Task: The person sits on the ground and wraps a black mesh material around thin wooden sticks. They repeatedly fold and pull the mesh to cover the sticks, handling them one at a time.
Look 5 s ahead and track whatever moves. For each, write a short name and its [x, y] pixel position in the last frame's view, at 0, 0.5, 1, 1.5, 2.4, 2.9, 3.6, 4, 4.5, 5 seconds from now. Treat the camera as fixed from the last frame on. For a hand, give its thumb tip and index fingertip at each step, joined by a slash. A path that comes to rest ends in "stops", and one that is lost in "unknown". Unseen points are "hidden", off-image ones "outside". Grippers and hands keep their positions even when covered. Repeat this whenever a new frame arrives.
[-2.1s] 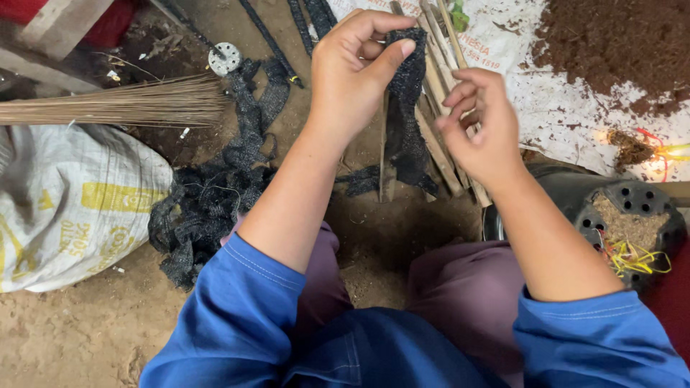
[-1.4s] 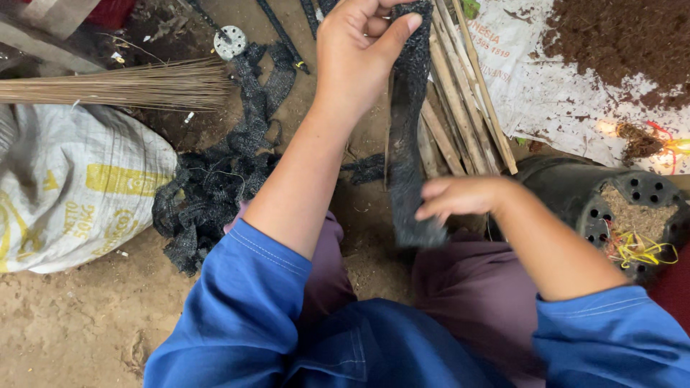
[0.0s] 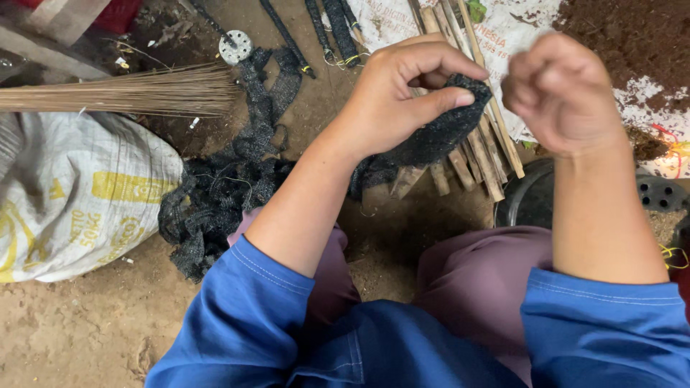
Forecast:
flat wooden stick: [423, 154] [415, 145] [406, 135] [415, 98] [414, 122] [426, 142] [427, 150] [433, 170] [427, 133] [424, 122]
black mesh strip: [440, 129] [435, 113] [420, 87] [419, 80] [418, 93] [434, 116] [440, 123] [451, 153] [444, 102] [441, 84]
left hand: [466, 97]/[475, 76] [450, 65]/[450, 40] [439, 43]/[431, 24] [429, 54]/[424, 35] [429, 65]/[432, 44] [447, 97]/[453, 79] [457, 103]/[467, 83] [478, 132]/[490, 115] [457, 82]/[463, 59] [452, 62]/[457, 39]
right hand: [529, 97]/[521, 95] [457, 115]/[457, 104] [390, 118]/[385, 114] [367, 109]/[358, 104] [349, 165]/[337, 164] [456, 106]/[438, 64] [422, 102]/[429, 81] [421, 107]/[415, 101] [446, 86]/[448, 73] [466, 93]/[469, 86]

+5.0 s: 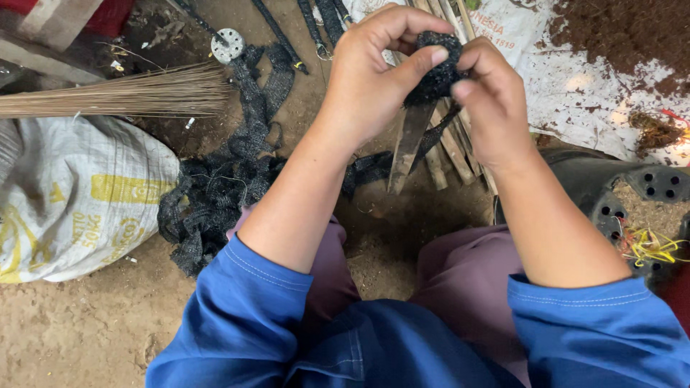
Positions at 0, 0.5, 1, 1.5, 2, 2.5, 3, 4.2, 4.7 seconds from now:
flat wooden stick: [418, 116] [426, 116] [427, 115] [428, 117] [426, 116] [429, 115] [429, 115] [429, 144] [428, 127]
black mesh strip: [434, 78] [445, 70] [450, 69] [447, 70] [444, 67] [452, 66] [456, 60] [451, 108] [447, 89]
left hand: [444, 55]/[449, 31] [440, 59]/[431, 28] [428, 55]/[421, 56] [430, 61]/[424, 58] [426, 39]/[428, 28] [423, 39]/[428, 28] [447, 59]/[443, 36] [448, 97]/[447, 88] [438, 79]/[437, 72]
right hand: [461, 86]/[463, 79] [444, 81]/[463, 84] [452, 81]/[469, 79] [452, 82]/[468, 80] [450, 84]/[470, 79] [455, 81]/[474, 77] [452, 78]/[465, 72] [432, 83]/[426, 76] [456, 68]/[464, 70]

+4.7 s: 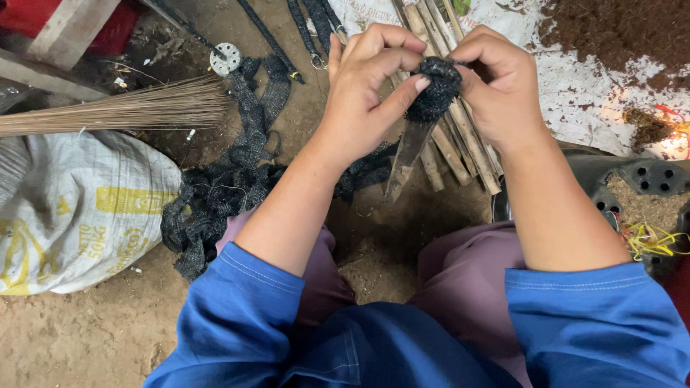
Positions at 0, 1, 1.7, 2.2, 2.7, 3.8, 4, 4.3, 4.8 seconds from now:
flat wooden stick: [417, 129] [416, 119] [422, 122] [420, 123] [419, 124] [417, 125] [417, 124] [419, 124] [407, 120]
black mesh strip: [433, 92] [436, 73] [443, 74] [437, 77] [436, 78] [435, 80] [435, 79] [442, 71] [416, 82]
left hand: [423, 83]/[422, 75] [417, 65]/[424, 44] [424, 75]/[419, 72] [420, 70]/[411, 61] [393, 61]/[395, 46] [418, 70]/[406, 63] [421, 69]/[409, 66] [432, 81]/[424, 72] [407, 67]/[396, 58]
right hand: [442, 71]/[450, 72] [446, 80]/[464, 81] [458, 75]/[470, 75] [452, 80]/[466, 79] [448, 81]/[464, 81] [446, 80]/[461, 80] [447, 78]/[459, 80] [450, 75]/[462, 78] [435, 106]/[438, 80]

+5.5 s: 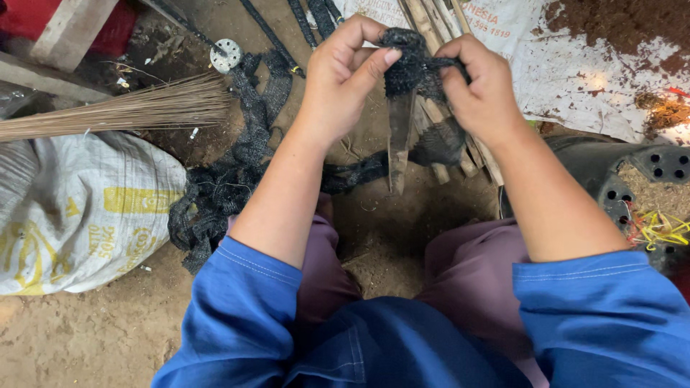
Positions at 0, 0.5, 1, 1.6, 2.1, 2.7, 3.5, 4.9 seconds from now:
flat wooden stick: [400, 108] [391, 100] [390, 108] [389, 104] [403, 108] [398, 121] [370, 126] [384, 120]
black mesh strip: [412, 71] [400, 61] [389, 38] [381, 34] [404, 67] [400, 85] [358, 41] [386, 76]
left hand: [395, 55]/[388, 49] [383, 36]/[365, 41] [394, 34]/[367, 49] [392, 30]/[361, 44] [396, 64]/[383, 6] [401, 68]/[387, 62] [374, 46]/[349, 44] [381, 45]/[360, 65]
right hand: [443, 70]/[442, 62] [453, 89]/[439, 82] [388, 108]/[398, 92] [368, 93]/[397, 80] [408, 94]/[417, 77] [419, 88]/[417, 79] [370, 122]/[382, 113] [414, 96]/[409, 89]

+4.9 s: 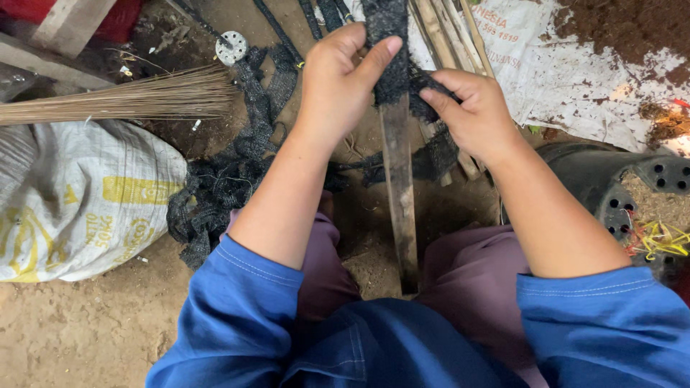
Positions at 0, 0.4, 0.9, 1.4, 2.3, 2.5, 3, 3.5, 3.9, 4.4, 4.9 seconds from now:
flat wooden stick: [394, 119] [390, 114] [396, 96] [404, 104] [391, 110] [389, 111] [392, 107] [383, 102] [395, 96] [396, 108] [381, 102]
black mesh strip: [397, 73] [392, 68] [391, 58] [416, 55] [399, 56] [386, 53] [384, 52] [363, 34] [377, 41] [407, 52] [390, 72]
left hand: [394, 42]/[372, 61] [390, 35]/[361, 50] [409, 33]/[369, 39] [415, 81]/[400, 75] [408, 73]/[395, 63] [404, 67]/[403, 53] [402, 53]/[383, 48] [386, 35]/[356, 56] [412, 44]/[371, 55] [411, 65]/[381, 66] [380, 36]/[378, 32]
right hand: [424, 95]/[419, 88] [411, 102]/[415, 86] [392, 101]/[406, 87] [417, 92]/[415, 83] [405, 102]/[403, 87] [410, 95]/[401, 89] [424, 94]/[424, 84] [376, 117]/[400, 99] [399, 103]/[415, 89] [411, 99]/[409, 85] [448, 79]/[438, 77]

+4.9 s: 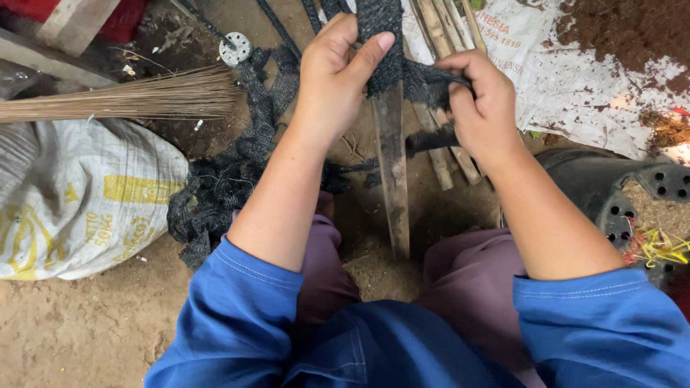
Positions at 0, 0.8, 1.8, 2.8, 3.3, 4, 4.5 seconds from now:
flat wooden stick: [387, 102] [384, 102] [390, 89] [404, 102] [398, 97] [390, 94] [367, 93]
black mesh strip: [397, 73] [387, 70] [380, 34] [419, 51] [411, 69] [415, 69] [425, 63]
left hand: [388, 37]/[385, 32] [378, 29]/[369, 33] [391, 31]/[369, 38] [413, 64]/[405, 67] [405, 46]/[383, 55] [396, 47]/[381, 51] [371, 36]/[353, 47]
right hand: [454, 81]/[445, 78] [434, 85]/[443, 85] [392, 107]/[402, 114] [432, 86]/[433, 91] [437, 78]/[444, 84] [457, 69]/[463, 62] [536, 56]/[528, 50]

